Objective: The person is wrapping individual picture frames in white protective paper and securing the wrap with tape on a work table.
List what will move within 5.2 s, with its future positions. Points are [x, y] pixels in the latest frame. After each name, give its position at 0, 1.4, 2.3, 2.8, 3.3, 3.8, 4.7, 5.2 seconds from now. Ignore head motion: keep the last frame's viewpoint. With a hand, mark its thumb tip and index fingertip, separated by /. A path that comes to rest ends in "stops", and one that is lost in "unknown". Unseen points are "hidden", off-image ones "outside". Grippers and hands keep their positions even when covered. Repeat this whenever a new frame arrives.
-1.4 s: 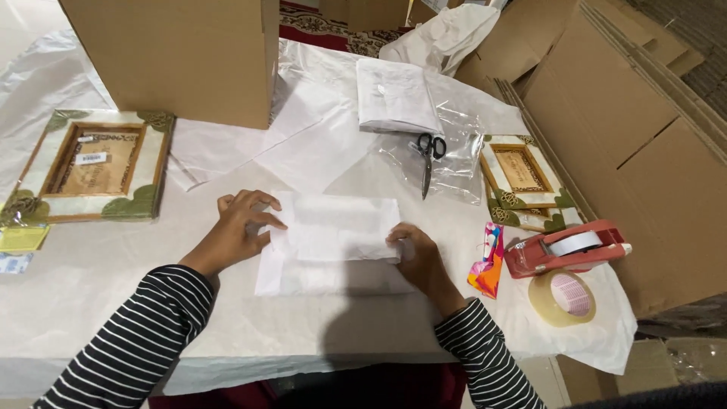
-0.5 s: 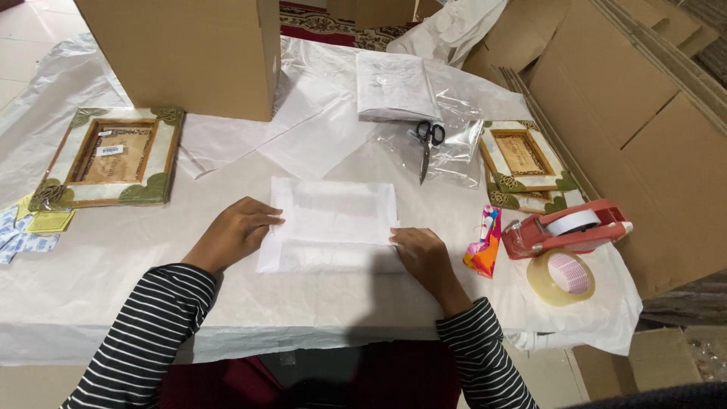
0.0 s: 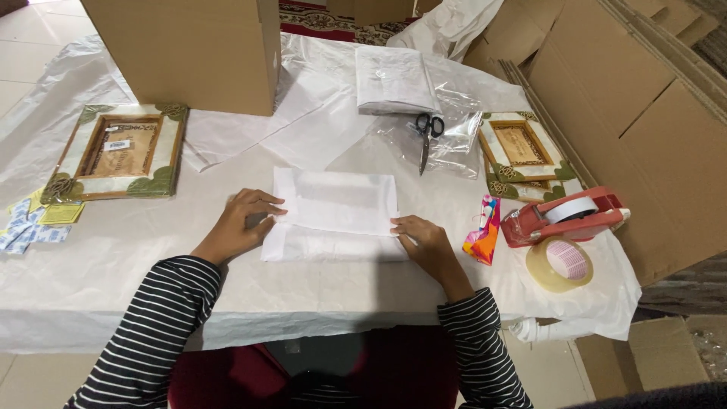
left hand: [273, 219]/[284, 214] [302, 277]/[288, 223] [302, 276]/[289, 224] [302, 277]/[289, 225] [302, 277]/[289, 225] [302, 276]/[289, 224] [305, 278]/[292, 225] [308, 281]/[293, 231]
right hand: [398, 232]/[392, 232] [549, 209]/[570, 218] [527, 212]/[533, 224] [529, 215]/[517, 217] [533, 210]/[528, 209] [529, 210]/[516, 215] [532, 213]/[519, 216] [536, 215]/[527, 218]

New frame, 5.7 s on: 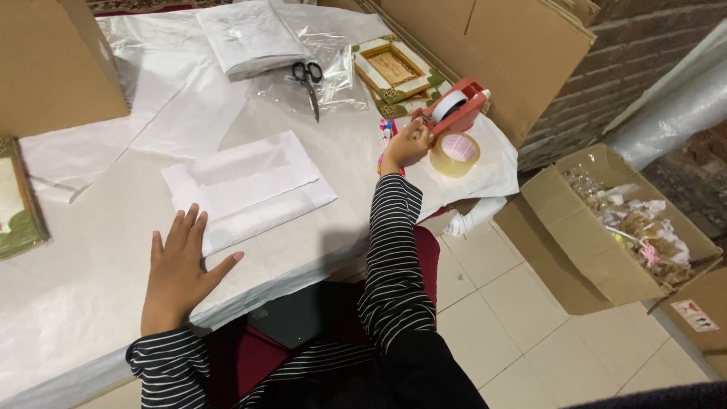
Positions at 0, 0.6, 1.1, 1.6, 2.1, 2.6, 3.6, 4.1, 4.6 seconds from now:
strip of clear tape: hidden hidden hidden hidden [416, 131] [341, 158] [256, 203] [249, 208] [253, 216]
left hand: [245, 254]/[206, 217] [242, 256]/[206, 216] [239, 257]/[204, 217] [239, 256]/[204, 216] [247, 255]/[208, 218] [241, 261]/[215, 223] [249, 200]/[239, 202] [238, 209]/[235, 201] [245, 219]/[236, 198]
right hand: [420, 119]/[415, 122] [421, 124]/[413, 125] [421, 124]/[413, 128] [420, 126]/[410, 130] [419, 128]/[411, 129] [338, 158]/[343, 136] [265, 213]/[239, 207] [271, 225]/[228, 204] [267, 215]/[230, 198]

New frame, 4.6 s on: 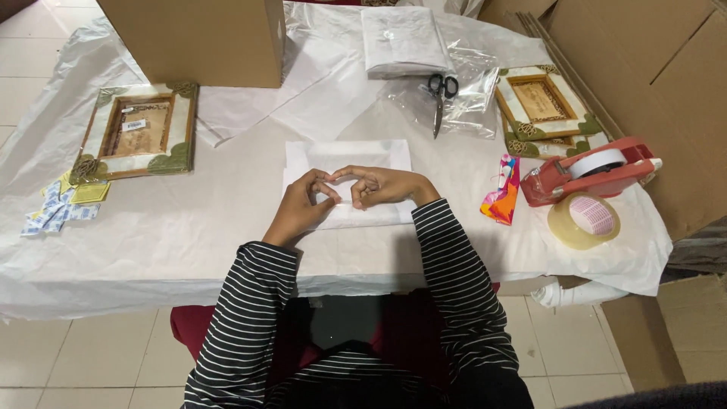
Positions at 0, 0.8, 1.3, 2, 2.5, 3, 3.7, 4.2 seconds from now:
picture frame wrapped in white paper: [348, 183] [348, 183] [348, 183] [348, 183] [348, 183] [350, 182] [403, 29] [416, 21]
left hand: [335, 203]/[335, 182] [334, 195]/[328, 188] [336, 195]/[328, 192] [337, 199]/[333, 194] [329, 216]/[339, 197] [329, 213]/[308, 183] [317, 207]/[289, 175] [322, 206]/[298, 177]
right hand: [356, 207]/[330, 180] [359, 197]/[353, 185] [361, 197]/[363, 185] [364, 199]/[373, 186] [345, 231]/[347, 200] [388, 178]/[410, 154] [454, 43]/[463, 38] [419, 45]/[442, 55]

